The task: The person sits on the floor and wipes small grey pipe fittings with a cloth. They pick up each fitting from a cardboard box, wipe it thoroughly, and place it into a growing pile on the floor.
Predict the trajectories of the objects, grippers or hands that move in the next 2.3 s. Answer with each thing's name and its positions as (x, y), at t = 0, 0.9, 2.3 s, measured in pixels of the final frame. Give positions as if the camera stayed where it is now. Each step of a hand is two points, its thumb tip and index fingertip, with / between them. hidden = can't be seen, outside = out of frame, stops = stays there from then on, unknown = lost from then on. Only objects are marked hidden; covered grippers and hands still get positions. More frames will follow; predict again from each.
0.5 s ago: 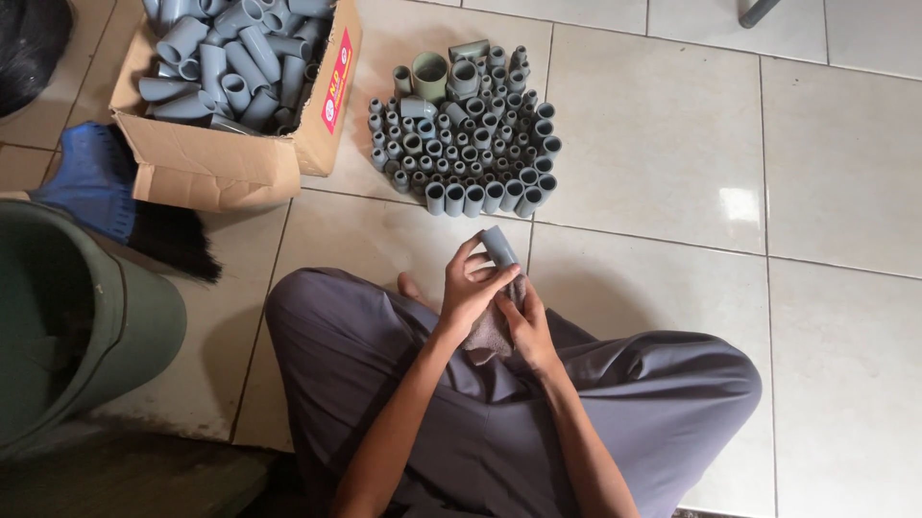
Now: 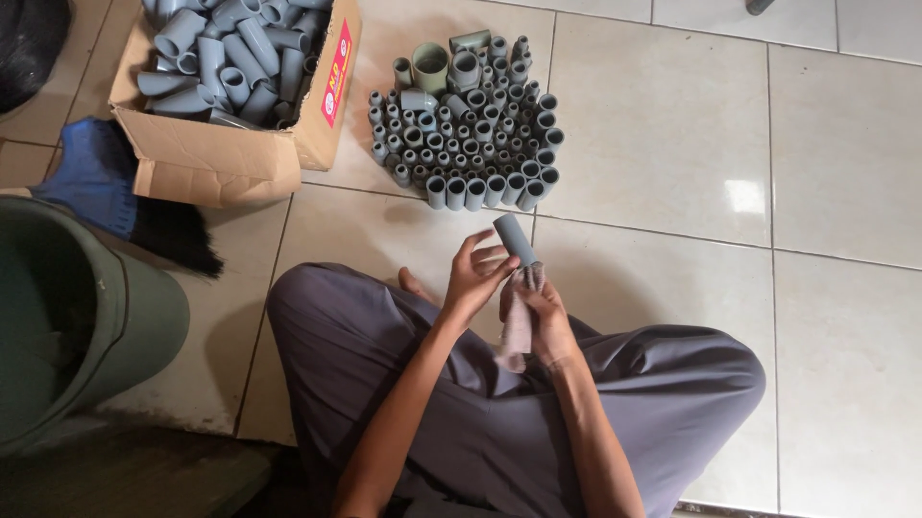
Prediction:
left hand: (519, 261)/(492, 232) (512, 268)/(498, 238) (508, 255)/(514, 243)
right hand: (517, 286)/(523, 287) (502, 299)/(502, 291) (511, 289)/(508, 285)

